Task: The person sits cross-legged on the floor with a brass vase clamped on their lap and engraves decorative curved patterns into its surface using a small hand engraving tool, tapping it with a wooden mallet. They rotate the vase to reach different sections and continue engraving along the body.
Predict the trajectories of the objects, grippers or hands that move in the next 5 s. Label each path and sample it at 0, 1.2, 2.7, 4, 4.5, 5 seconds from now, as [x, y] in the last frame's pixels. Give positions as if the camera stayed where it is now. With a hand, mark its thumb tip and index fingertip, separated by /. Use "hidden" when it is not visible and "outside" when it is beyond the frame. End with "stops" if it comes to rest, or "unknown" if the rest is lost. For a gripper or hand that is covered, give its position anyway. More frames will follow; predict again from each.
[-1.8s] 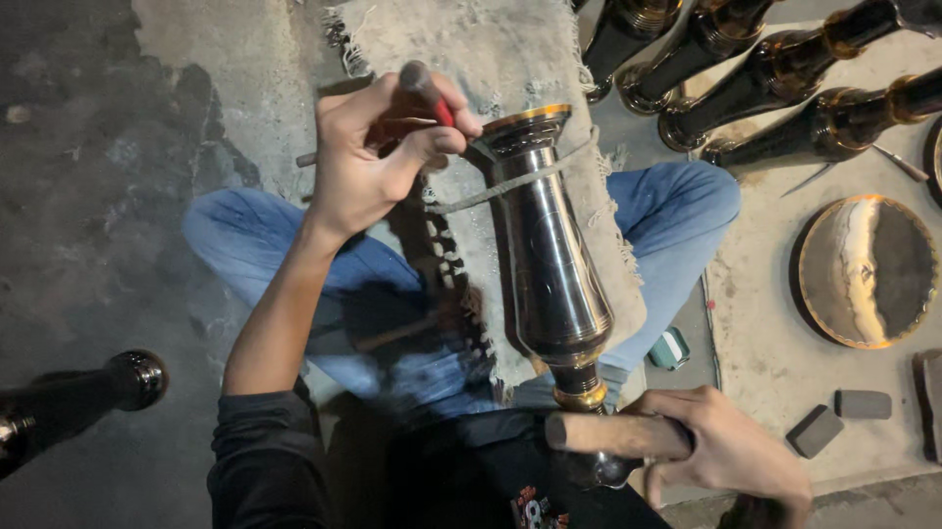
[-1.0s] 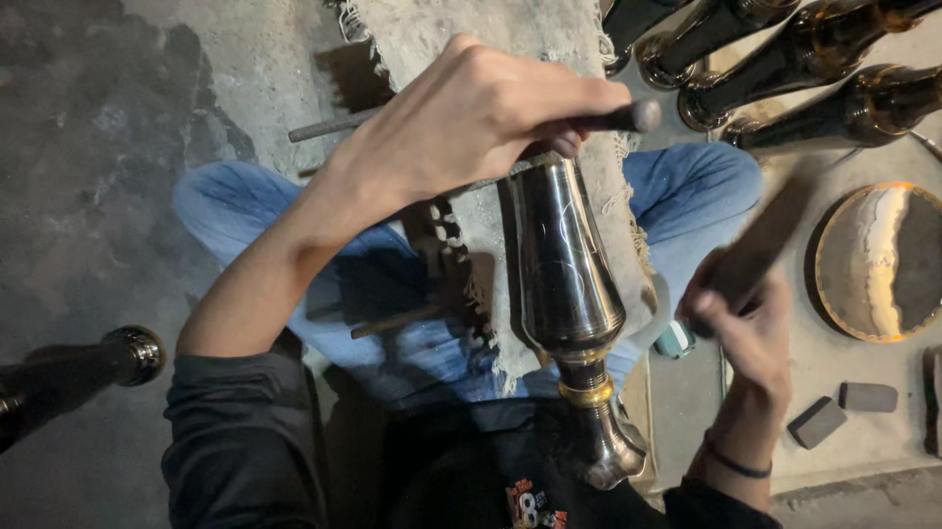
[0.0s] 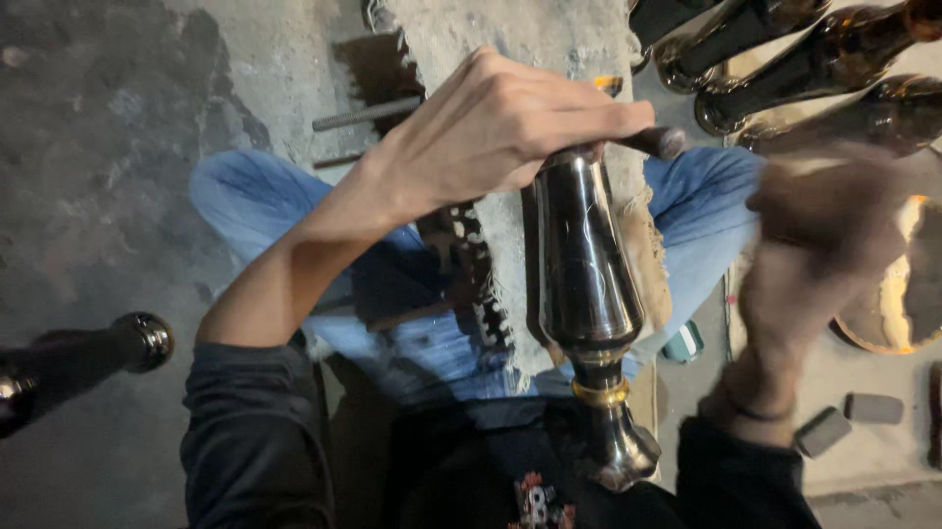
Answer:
red-handled engraving chisel: [637, 141] [636, 141] [599, 169] [547, 161] [567, 64] outside
flat wooden stick mallet: [824, 198] [812, 155] [873, 208] [798, 213] [623, 172] [921, 87]
left hand: [596, 138]/[640, 116] [581, 130]/[643, 111] [556, 148]/[604, 146] [531, 149]/[547, 135] [545, 177]/[547, 142] outside
right hand: [785, 174]/[867, 138] [753, 180]/[811, 174] [757, 160]/[812, 130] [770, 123]/[784, 31] [735, 111]/[706, 56] [812, 135]/[871, 97]

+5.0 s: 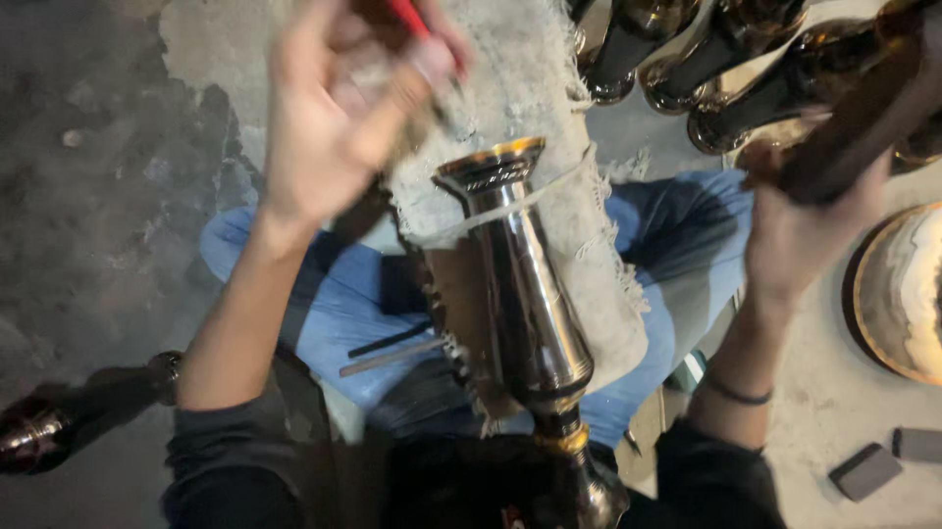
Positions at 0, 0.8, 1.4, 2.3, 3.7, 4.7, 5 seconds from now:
red-handled engraving chisel: [417, 29] [648, 113] [656, 114] [640, 132] [628, 112] [638, 129] [635, 125]
flat wooden stick mallet: [868, 118] [737, 120] [783, 99] [762, 113] [821, 117] [734, 100] [774, 105]
left hand: [443, 59]/[438, 29] [592, 122]/[668, 80] [599, 126]/[657, 87] [606, 145]/[647, 112] [580, 124]/[616, 94] [612, 129]/[629, 108] [587, 132]/[648, 98]
right hand: [762, 171]/[817, 130] [672, 182]/[709, 165] [688, 180]/[791, 132] [688, 183]/[758, 147] [736, 159]/[858, 88] [674, 183]/[767, 124] [696, 193]/[802, 140]

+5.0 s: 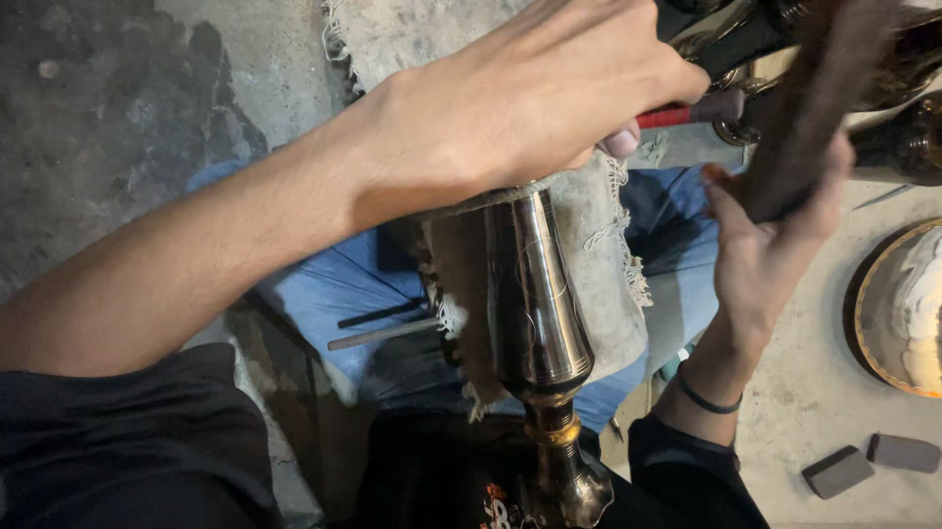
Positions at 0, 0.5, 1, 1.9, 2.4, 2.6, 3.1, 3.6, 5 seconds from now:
red-handled engraving chisel: [664, 118] [666, 139] [659, 118] [649, 118] [644, 131] [636, 144] [636, 133] [598, 106] [625, 136]
flat wooden stick mallet: [812, 103] [837, 158] [794, 90] [822, 108] [853, 115] [861, 191] [780, 112] [866, 117] [865, 172]
left hand: [609, 120]/[683, 88] [636, 127]/[683, 106] [590, 104]/[653, 90] [595, 120]/[654, 88] [609, 127]/[666, 94] [599, 137]/[661, 114] [582, 125]/[640, 101] [557, 115]/[600, 77] [590, 136]/[636, 103]
right hand: [714, 191]/[837, 145] [710, 193]/[858, 164] [763, 165]/[872, 105] [719, 175]/[862, 130] [758, 199]/[905, 158] [774, 199]/[930, 170] [743, 165]/[864, 111] [779, 177]/[848, 81] [740, 194]/[934, 154]

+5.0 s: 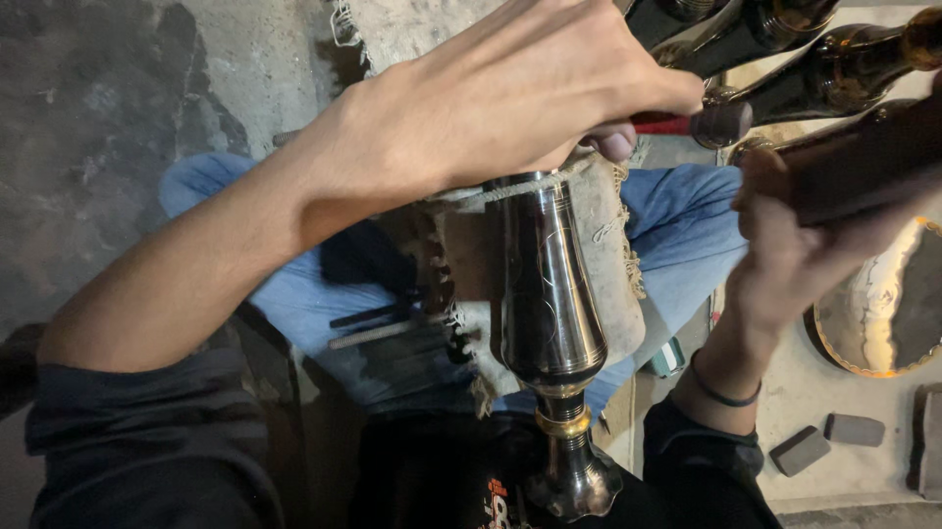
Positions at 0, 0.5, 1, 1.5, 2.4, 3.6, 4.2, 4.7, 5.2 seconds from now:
red-handled engraving chisel: [665, 125] [636, 123] [593, 98] [626, 117] [615, 138] [566, 120] [581, 110] [560, 142] [521, 145]
flat wooden stick mallet: [868, 165] [776, 111] [862, 89] [872, 144] [810, 127] [795, 116] [780, 119] [792, 102] [653, 99]
left hand: [630, 125]/[679, 93] [587, 118]/[648, 101] [546, 111]/[595, 72] [585, 120]/[640, 83] [561, 137]/[615, 120] [555, 147]/[574, 90] [546, 123]/[582, 83] [533, 156]/[563, 133] [521, 150]/[531, 126]
right hand: [751, 186]/[930, 148] [758, 153]/[860, 78] [830, 172]/[855, 123] [798, 187]/[851, 136] [771, 184]/[901, 159] [764, 169]/[813, 69] [747, 186]/[854, 130] [758, 172]/[825, 78] [742, 152]/[756, 72]

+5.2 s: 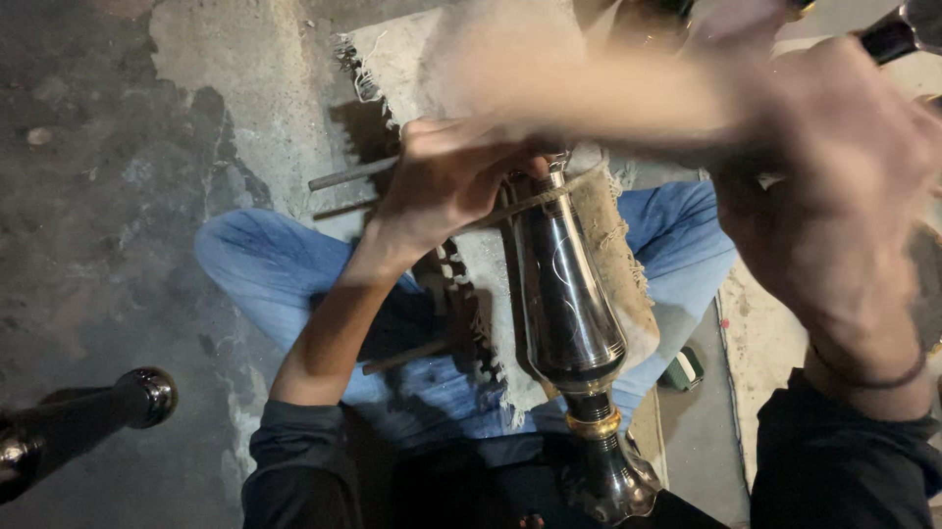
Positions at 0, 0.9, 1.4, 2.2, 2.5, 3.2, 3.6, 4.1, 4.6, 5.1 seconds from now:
red-handled engraving chisel: [539, 154] hidden hidden hidden hidden [489, 146] [503, 147] [475, 151] hidden hidden
flat wooden stick mallet: [648, 100] [581, 108] [625, 111] [605, 99] [540, 137] [606, 68] [601, 79] [593, 67] [527, 154] [414, 160]
left hand: [539, 160]/[547, 138] [536, 162]/[537, 137] [535, 151]/[540, 134] [516, 169]/[522, 148] [495, 168]/[510, 163] [496, 161]/[500, 158] [505, 165]/[512, 164] [488, 157]/[489, 166] [471, 178]/[475, 157] [475, 173]/[482, 161]
right hand: [726, 136]/[726, 63] [714, 133]/[658, 24] [710, 136]/[688, 37] [731, 103]/[681, 11] [676, 114]/[591, 4] [671, 126]/[650, 15] [698, 122]/[647, 40] [689, 127]/[673, 22] [656, 137]/[582, 65] [565, 125]/[447, 65]

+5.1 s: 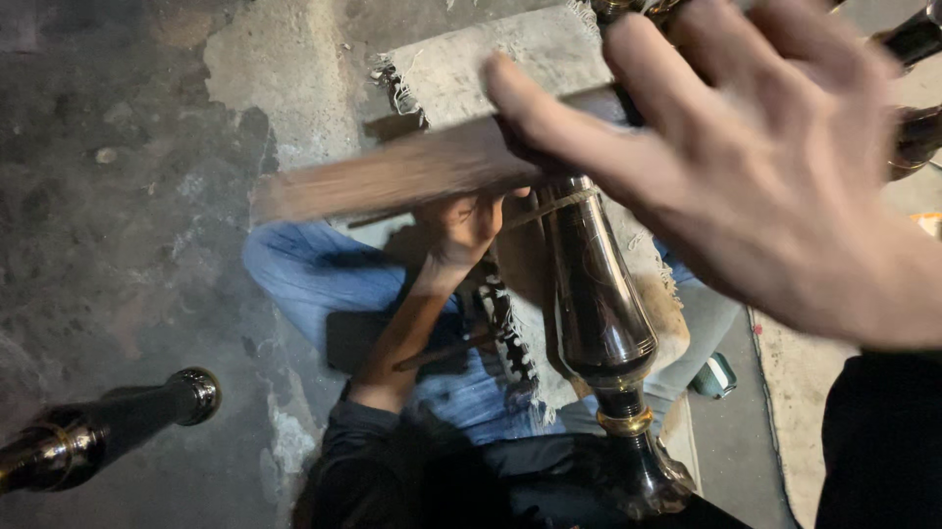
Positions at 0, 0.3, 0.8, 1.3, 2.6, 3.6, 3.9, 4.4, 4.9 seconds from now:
red-handled engraving chisel: hidden hidden hidden hidden hidden [328, 218] [457, 366] [574, 408] [579, 416]
flat wooden stick mallet: [471, 159] [447, 164] [509, 160] [507, 148] [404, 233] [746, 94] [760, 186] [718, 193] [698, 197]
left hand: [510, 178]/[517, 167] [509, 169]/[509, 148] [505, 175]/[501, 156] [498, 174]/[487, 162] [504, 192]/[486, 159] [346, 218]/[318, 196] [437, 385]/[439, 388] [614, 422]/[575, 424] [621, 445]/[601, 427]
right hand: [605, 126]/[504, 75] [591, 104]/[505, 82] [588, 117]/[522, 57] [626, 109]/[570, 65] [508, 114]/[388, 118] [732, 165]/[770, 110] [701, 236]/[716, 210] [680, 244]/[688, 216] [664, 244]/[674, 219]

